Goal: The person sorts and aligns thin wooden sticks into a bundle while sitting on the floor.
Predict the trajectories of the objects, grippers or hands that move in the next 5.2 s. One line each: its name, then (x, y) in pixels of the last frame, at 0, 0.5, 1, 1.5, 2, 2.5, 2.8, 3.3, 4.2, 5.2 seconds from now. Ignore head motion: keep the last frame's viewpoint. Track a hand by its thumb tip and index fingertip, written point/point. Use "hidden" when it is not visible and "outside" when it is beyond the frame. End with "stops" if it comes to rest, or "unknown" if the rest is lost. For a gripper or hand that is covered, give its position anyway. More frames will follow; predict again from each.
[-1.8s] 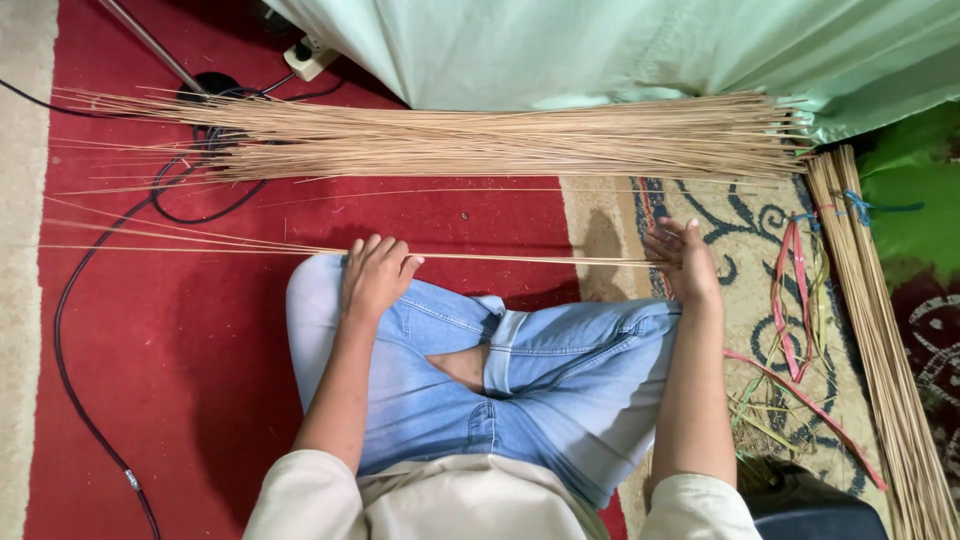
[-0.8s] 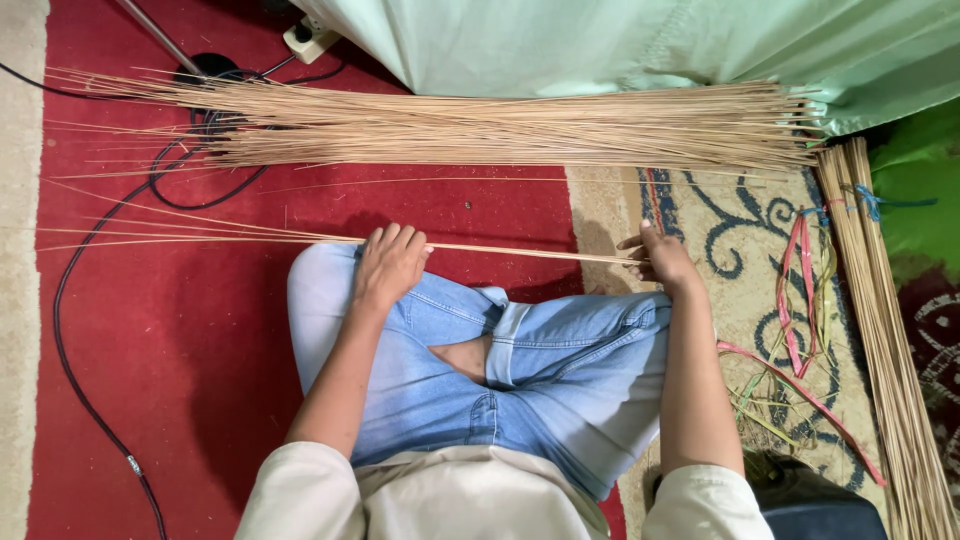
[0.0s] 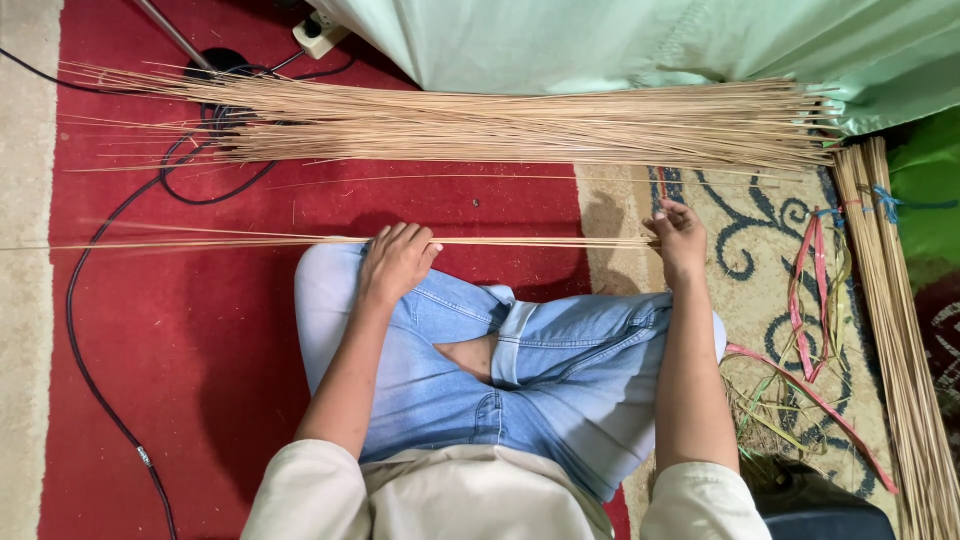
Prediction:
small bunch of thin wooden sticks: (441, 240) (437, 236) (439, 235) (432, 227) (429, 228) (433, 228) (440, 234) (436, 230) (433, 225) (412, 226)
left hand: (438, 246)/(422, 249) (431, 239)/(418, 244) (436, 240)/(419, 243) (426, 232)/(410, 235) (428, 232)/(410, 234) (432, 233)/(413, 239) (436, 237)/(417, 243) (434, 234)/(417, 237) (424, 232)/(416, 232) (468, 229)/(466, 229)
right hand: (659, 214)/(662, 202) (640, 227)/(629, 245) (647, 226)/(636, 207) (632, 222)/(628, 206) (621, 238)/(617, 237) (625, 222)/(622, 220) (667, 202)/(642, 209) (637, 215)/(620, 216) (605, 223)/(620, 239) (599, 240)/(594, 241)

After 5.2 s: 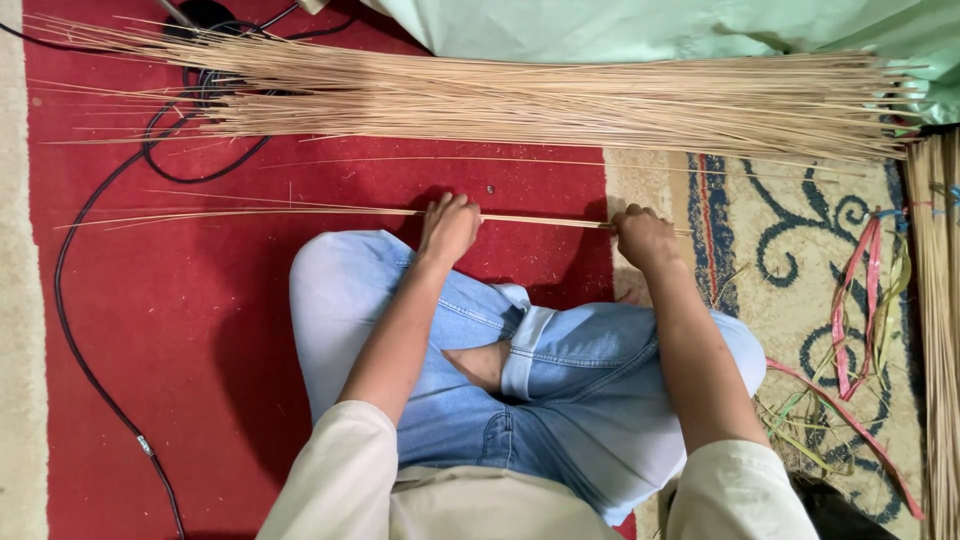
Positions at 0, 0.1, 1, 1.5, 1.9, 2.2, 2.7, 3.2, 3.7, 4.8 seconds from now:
single thin wooden stick: (550, 162) (550, 162) (550, 162) (550, 162) (550, 162) (550, 162) (547, 180) (499, 270) (407, 327) (522, 383)
left hand: (479, 220)/(476, 219) (478, 220)/(476, 220) (481, 224)/(475, 212) (480, 225)/(477, 214) (488, 206)/(480, 185) (478, 196)/(477, 160) (458, 178)/(461, 171) (391, 273)/(389, 277) (412, 335)/(389, 341) (493, 388)/(462, 386)
right hand: (623, 234)/(617, 234) (622, 232)/(617, 232) (611, 235)/(617, 224) (611, 235)/(617, 224) (604, 225)/(615, 211) (613, 217)/(619, 178) (625, 197)/(626, 189) (646, 287)/(648, 280) (611, 354)/(620, 354) (566, 391)/(564, 387)

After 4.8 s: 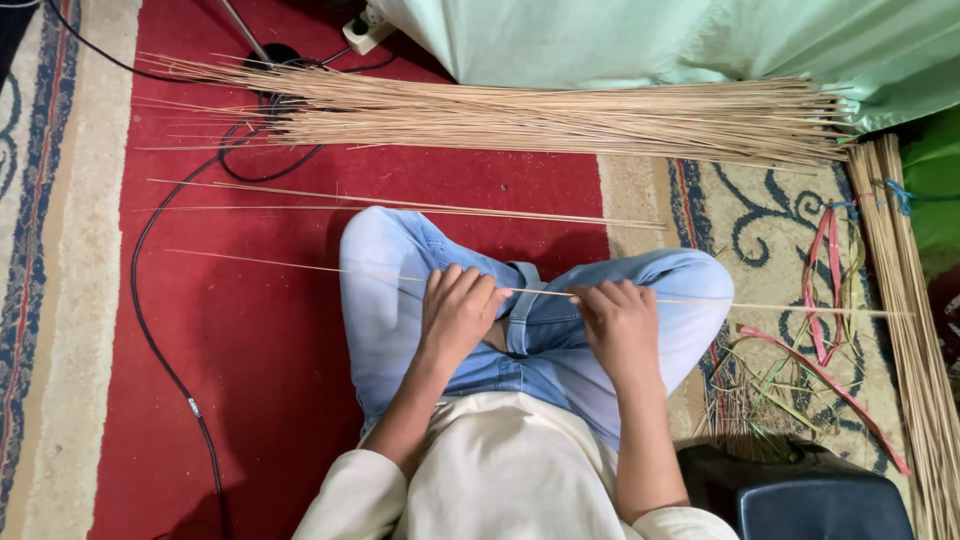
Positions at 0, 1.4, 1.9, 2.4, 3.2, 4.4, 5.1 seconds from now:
single thin wooden stick: (537, 293) (553, 280) (629, 301) (642, 296) (633, 306) (487, 291) (408, 298)
left hand: (515, 288)/(488, 294) (430, 283)/(425, 289) (455, 294)/(451, 298) (466, 295)/(459, 304) (471, 293)/(462, 297) (475, 293)/(461, 303) (468, 296)/(458, 305)
right hand: (573, 300)/(571, 297) (624, 298)/(616, 291) (589, 305)/(577, 298) (610, 303)/(598, 295) (581, 308)/(579, 303) (568, 298)/(564, 296) (563, 305)/(565, 301)

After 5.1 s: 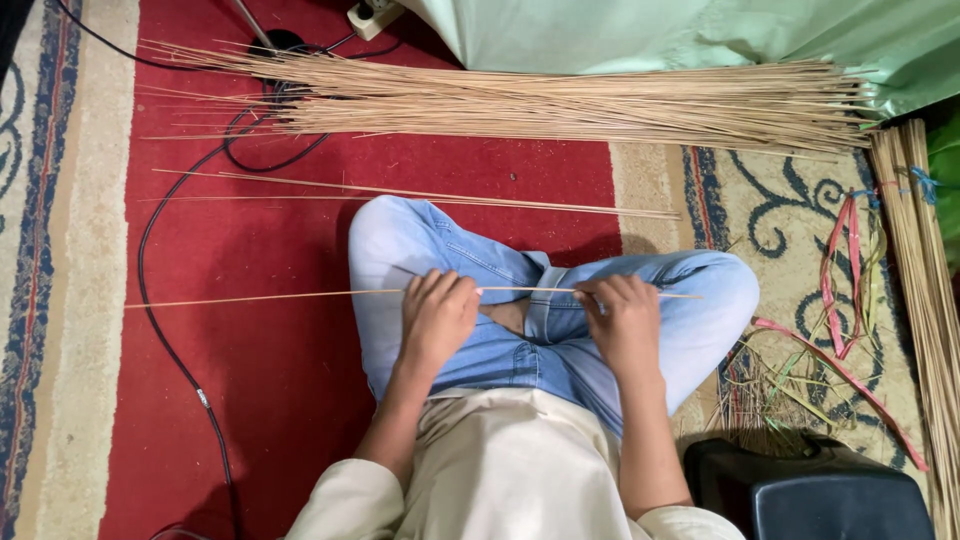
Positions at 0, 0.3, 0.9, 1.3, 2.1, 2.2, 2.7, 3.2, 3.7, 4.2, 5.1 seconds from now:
single thin wooden stick: (417, 289) (409, 292) (488, 276) (602, 275) (663, 282) (656, 284) (672, 300) (666, 293) (587, 283) (481, 267) (435, 282)
left hand: (478, 288)/(469, 296) (472, 284)/(460, 294) (449, 282)/(441, 291) (436, 277)/(436, 284) (459, 278)/(454, 285) (484, 286)/(480, 294) (500, 293)/(489, 302) (491, 291)/(480, 298) (465, 284)/(454, 293) (443, 271)/(434, 281) (462, 284)/(435, 287)
right hand: (576, 296)/(578, 293) (594, 293)/(598, 290) (635, 293)/(637, 291) (657, 288)/(657, 285) (651, 283)/(650, 279) (633, 286)/(631, 281) (611, 291)/(601, 284) (610, 297)/(606, 290) (611, 292)/(606, 287) (638, 289)/(637, 286) (627, 298)/(626, 296)

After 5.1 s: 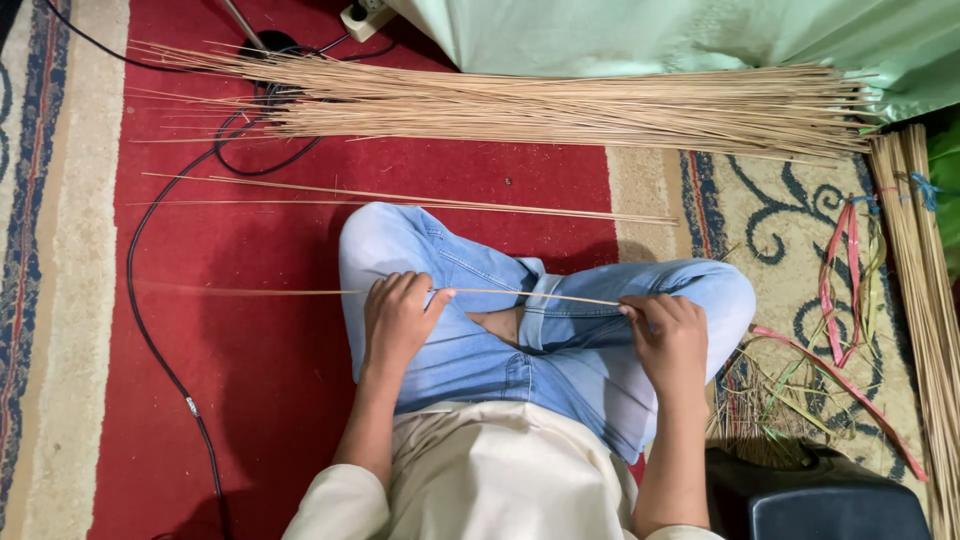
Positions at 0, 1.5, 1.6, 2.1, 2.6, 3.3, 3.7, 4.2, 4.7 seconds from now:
single thin wooden stick: (427, 291) (647, 297) (651, 294) (634, 303) (580, 294) (435, 282) (430, 282) (425, 276) (423, 272)
left hand: (454, 292)/(427, 295) (514, 305)/(495, 312) (478, 291)/(459, 301) (447, 285)/(436, 296) (466, 287)/(452, 296) (452, 280)/(441, 291) (466, 280)/(457, 287) (429, 273)/(420, 288) (424, 269)/(416, 283)
right hand: (623, 308)/(622, 306) (575, 306)/(579, 306) (630, 299)/(630, 297) (625, 307)/(631, 304) (614, 303)/(616, 299) (624, 297)/(624, 292) (618, 291)/(622, 287) (657, 290)/(665, 287) (639, 292)/(642, 293)

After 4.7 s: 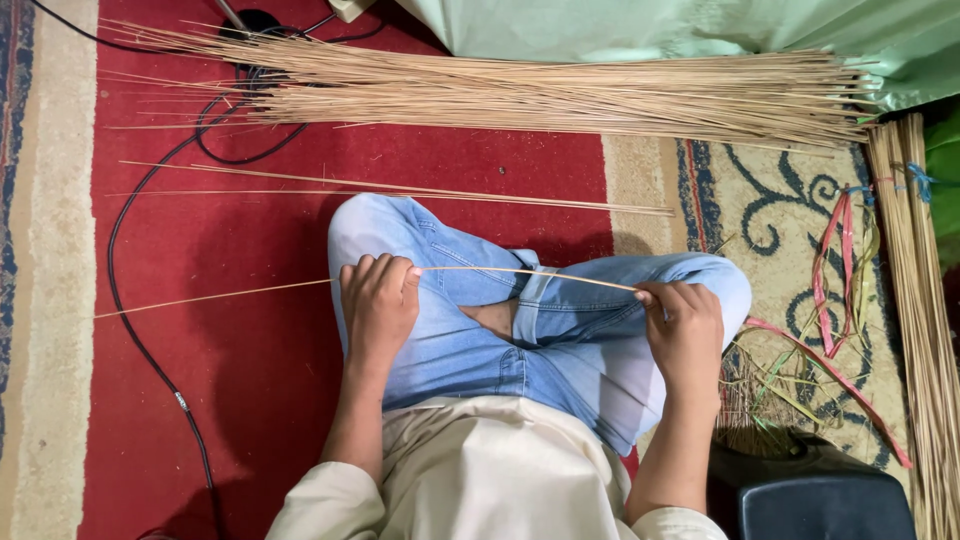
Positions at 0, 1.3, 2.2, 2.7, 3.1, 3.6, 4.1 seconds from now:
single thin wooden stick: (417, 268) (561, 283) (616, 292) (536, 270) (433, 259) (367, 275) (424, 237)
left hand: (418, 265)/(410, 280) (439, 285)/(414, 297) (423, 278)/(402, 296) (420, 275)/(407, 291) (389, 263)/(382, 271) (447, 274)/(436, 280) (428, 235)/(417, 243)
right hand: (638, 289)/(640, 289) (631, 294)/(630, 293) (615, 297)/(614, 294) (634, 291)/(628, 287) (640, 290)/(637, 288) (595, 283)/(594, 283) (606, 240)/(606, 236)

